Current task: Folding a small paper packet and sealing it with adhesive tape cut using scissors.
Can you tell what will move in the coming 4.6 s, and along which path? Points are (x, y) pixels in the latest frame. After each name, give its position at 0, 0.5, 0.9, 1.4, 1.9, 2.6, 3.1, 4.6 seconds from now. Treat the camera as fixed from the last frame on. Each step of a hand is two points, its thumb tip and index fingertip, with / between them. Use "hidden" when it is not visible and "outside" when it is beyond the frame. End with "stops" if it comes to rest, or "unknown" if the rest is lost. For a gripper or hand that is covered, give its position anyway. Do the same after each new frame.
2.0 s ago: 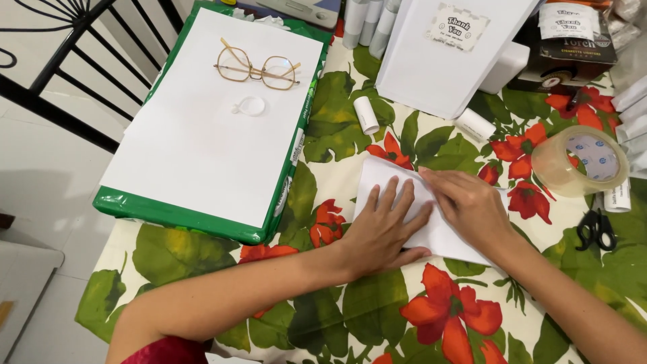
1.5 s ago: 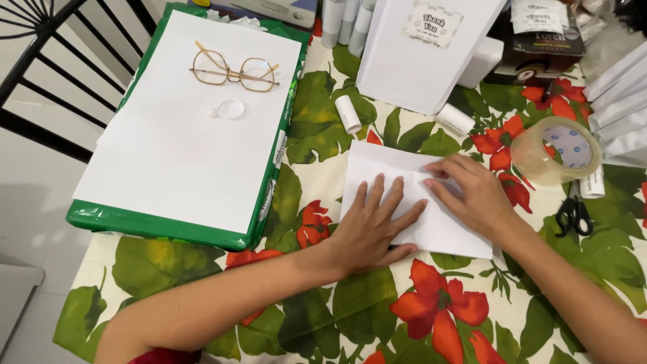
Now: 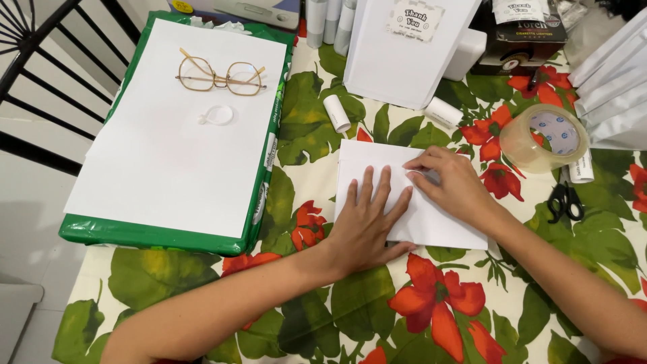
folded white paper packet: (409, 196) (413, 199) (414, 198) (414, 203) (414, 205) (415, 210) (413, 208) (412, 198)
left hand: (415, 247)/(408, 189) (413, 253)/(403, 173) (415, 254)/(404, 176) (413, 251)/(398, 178) (413, 250)/(401, 177) (415, 253)/(403, 181) (415, 253)/(401, 181) (409, 243)/(392, 171)
right hand: (413, 175)/(408, 168) (413, 177)/(412, 171) (418, 166)/(413, 138) (418, 171)/(414, 172) (417, 173)/(413, 172) (422, 188)/(412, 183) (410, 220)/(401, 181) (434, 214)/(447, 173)

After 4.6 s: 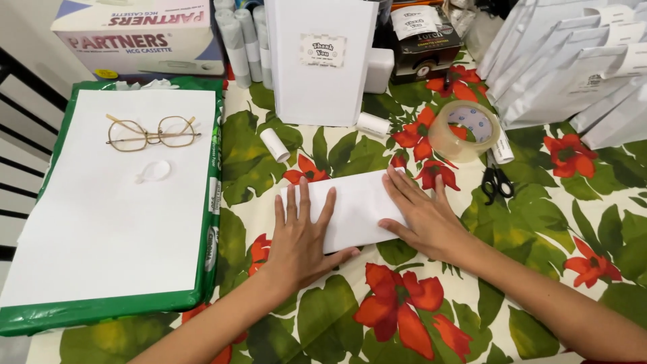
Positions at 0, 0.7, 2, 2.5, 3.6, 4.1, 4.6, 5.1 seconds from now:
roll of clear tape: (464, 130) (464, 130) (464, 131) (461, 117) (436, 178) (431, 184) (459, 154) (462, 151)
left hand: (361, 254)/(333, 189) (355, 248)/(309, 188) (340, 248)/(306, 193) (329, 220)/(319, 176) (430, 206)/(418, 153) (411, 172)/(426, 127) (452, 148)/(438, 95) (450, 140)/(449, 130)
right hand: (379, 221)/(384, 180) (388, 211)/(392, 176) (443, 160)/(455, 145) (454, 161)/(464, 141) (438, 211)/(433, 207) (442, 243)/(442, 218) (437, 202)/(454, 182) (436, 197)/(454, 181)

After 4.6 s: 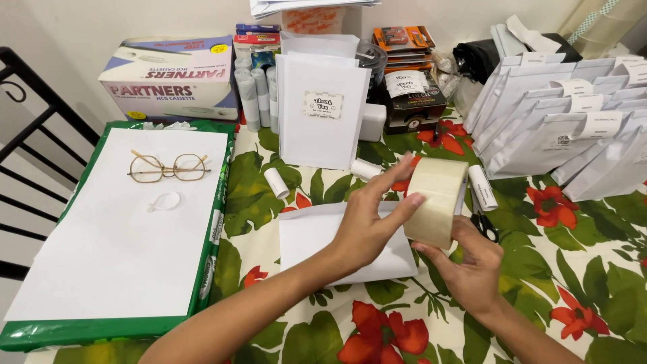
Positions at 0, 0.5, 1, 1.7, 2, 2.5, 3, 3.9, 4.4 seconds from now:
roll of clear tape: (436, 202) (440, 200) (422, 214) (440, 213) (433, 222) (439, 220) (436, 211) stops
left hand: (420, 197)/(411, 152) (420, 191)/(420, 182) (410, 184)/(411, 187) (419, 179)/(418, 183) (424, 186)/(426, 191) (432, 192)/(434, 195) (442, 171)/(437, 169) (435, 207)/(439, 161) (436, 208)/(442, 160)
right hand: (416, 246)/(432, 228) (416, 240)/(432, 227) (411, 247)/(423, 242) (411, 252)/(432, 244) (414, 261)/(419, 238) (423, 258)/(425, 232) (425, 233)/(432, 213) (478, 241)/(483, 229) (505, 244)/(508, 231)

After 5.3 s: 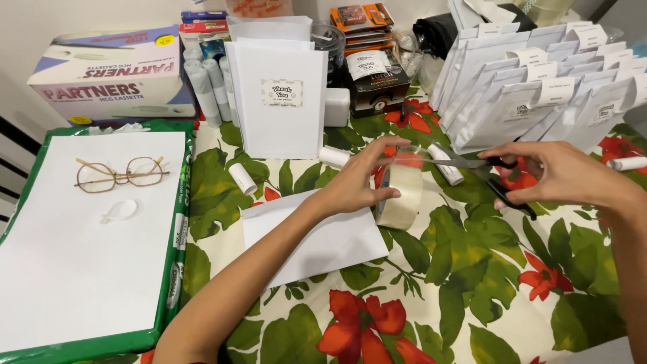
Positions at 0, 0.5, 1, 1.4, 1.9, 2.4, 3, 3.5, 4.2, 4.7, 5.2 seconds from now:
black-handled scissors: (480, 169) (467, 165) (465, 166) (468, 166) (468, 167) (476, 166) (458, 172) (460, 175) (464, 177) (444, 175) (447, 193)
clear tape strip: hidden hidden hidden (409, 135) (403, 124) (401, 121) (400, 118) (398, 118) (375, 112) (386, 131) (382, 133)
left hand: (401, 191)/(407, 144) (399, 192)/(408, 145) (403, 192)/(409, 144) (405, 162)/(403, 133) (404, 154)/(392, 131) (405, 159)/(392, 129) (401, 159)/(389, 126) (400, 156)/(387, 127) (389, 157)/(369, 120) (413, 211)/(381, 134) (410, 208)/(380, 136)
right hand: (511, 197)/(481, 158) (485, 193)/(464, 155) (488, 187)/(472, 161) (495, 184)/(473, 162) (494, 185)/(473, 163) (504, 196)/(477, 154) (484, 195)/(458, 165) (484, 201)/(463, 171) (487, 199)/(467, 170) (455, 196)/(464, 182) (430, 213)/(429, 205)

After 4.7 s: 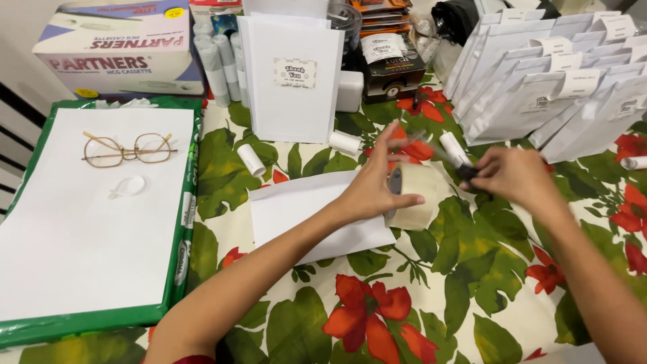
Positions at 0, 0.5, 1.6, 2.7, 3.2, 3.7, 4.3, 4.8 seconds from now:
folded white paper packet: (320, 217) (320, 217) (320, 217) (318, 220) (320, 234) (337, 257) stops
roll of clear tape: (412, 196) (412, 193) (419, 148) stops
black-handled scissors: (457, 166) (462, 184) hidden (424, 191) stops
clear tape strip: (401, 117) (397, 119) (298, 148) (320, 148) (321, 180) (316, 214) (315, 194) (314, 196)
clear tape strip: (417, 136) (401, 137) (298, 190) hidden hidden hidden (332, 176) (304, 237)
left hand: (425, 201)/(396, 121) (422, 197)/(395, 123) (305, 205)/(295, 153) (297, 188)/(313, 158) (321, 252)/(317, 198) (306, 273)/(313, 229) (315, 262)/(310, 205) (310, 271)/(311, 207)
right hand: (466, 188)/(475, 174) (440, 204)/(438, 196) (352, 184)/(348, 170) (328, 249)/(340, 190) (331, 268)/(339, 184) (339, 242)/(341, 173) (369, 187)/(366, 175) (333, 236)/(337, 241)

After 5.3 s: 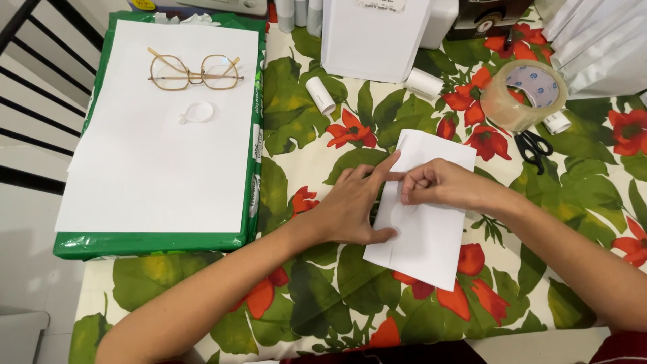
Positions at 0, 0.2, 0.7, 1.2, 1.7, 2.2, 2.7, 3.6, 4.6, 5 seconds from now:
clear tape strip: (403, 143) (404, 144) (404, 144) (405, 144) (404, 143) (413, 134) (433, 124) (402, 150) stops
left hand: (389, 234)/(398, 153) (391, 238)/(400, 156) (391, 239)/(399, 155) (390, 237)/(398, 155) (390, 238)/(399, 155) (392, 192)/(400, 138) (391, 178)/(379, 113) (395, 207)/(394, 146) stops
right hand: (400, 202)/(405, 208) (402, 205)/(407, 210) (398, 223)/(406, 211) (400, 225)/(413, 175) (407, 197)/(426, 169) (431, 150)/(434, 120) (444, 118)/(445, 117) (410, 155)/(413, 160) (405, 184)/(407, 159) (406, 176)/(408, 139)

